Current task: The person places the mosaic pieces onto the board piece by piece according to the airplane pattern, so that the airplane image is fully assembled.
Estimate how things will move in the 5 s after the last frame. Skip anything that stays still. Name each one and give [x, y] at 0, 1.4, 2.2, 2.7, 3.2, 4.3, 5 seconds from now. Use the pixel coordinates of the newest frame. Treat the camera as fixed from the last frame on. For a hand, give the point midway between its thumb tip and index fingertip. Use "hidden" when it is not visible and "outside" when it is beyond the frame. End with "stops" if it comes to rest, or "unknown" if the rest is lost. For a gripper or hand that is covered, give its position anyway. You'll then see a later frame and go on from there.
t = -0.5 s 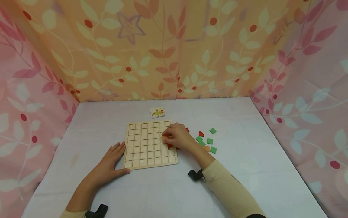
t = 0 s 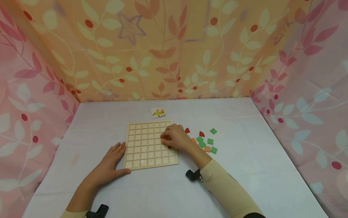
right hand: [160, 140] [176, 135] [199, 141] [205, 146] [207, 150] [206, 149] [202, 144]

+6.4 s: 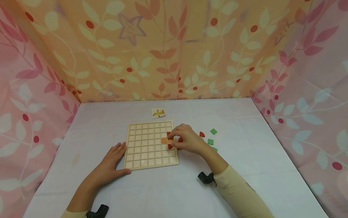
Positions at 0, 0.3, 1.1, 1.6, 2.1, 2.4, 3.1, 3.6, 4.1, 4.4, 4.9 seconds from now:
orange square tile: [170, 141] [167, 143] [164, 146] stops
right hand: [168, 142] [164, 144] [162, 147] [161, 148] [161, 148] [162, 144] [192, 134] [206, 136] [210, 139] [210, 141] [210, 143]

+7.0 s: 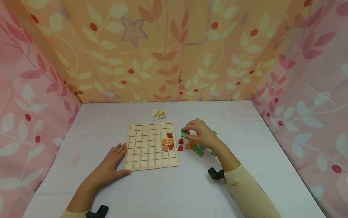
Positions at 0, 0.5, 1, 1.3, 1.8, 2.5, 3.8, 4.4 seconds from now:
green square tile: [184, 133] [170, 135] [162, 139] [159, 141] stops
right hand: [183, 135] [168, 137] [159, 140] [156, 142] [155, 143] [155, 143] [198, 138] [213, 147]

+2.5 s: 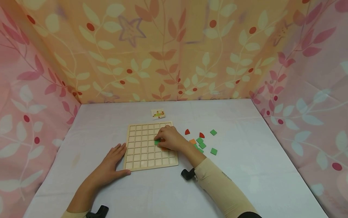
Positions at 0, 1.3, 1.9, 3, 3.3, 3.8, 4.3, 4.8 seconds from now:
green square tile: [214, 151] [214, 151] [214, 151] [214, 152] [214, 152] [214, 152] [213, 150] [210, 145]
right hand: [155, 143] [197, 138] [212, 147] [213, 154] [213, 154] [213, 154] [213, 153] [209, 147]

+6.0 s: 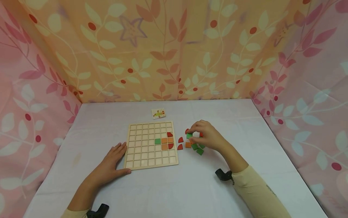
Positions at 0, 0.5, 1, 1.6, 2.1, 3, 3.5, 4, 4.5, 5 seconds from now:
green square tile: [189, 136] [177, 136] [168, 138] [159, 143] [158, 146] stops
right hand: [188, 138] [176, 138] [165, 140] [157, 145] [155, 148] [155, 149] [163, 144] [183, 139] [196, 138] [208, 131]

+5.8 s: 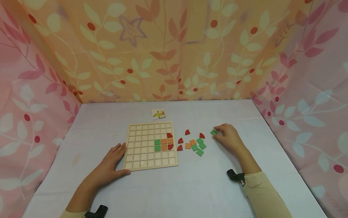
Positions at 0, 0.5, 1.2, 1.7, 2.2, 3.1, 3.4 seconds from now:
green square tile: [214, 132] [214, 132] [214, 133] [213, 132] [211, 129] [189, 128] [179, 129]
right hand: [214, 132] [214, 133] [213, 133] [213, 133] [211, 130] [188, 129] [179, 130]

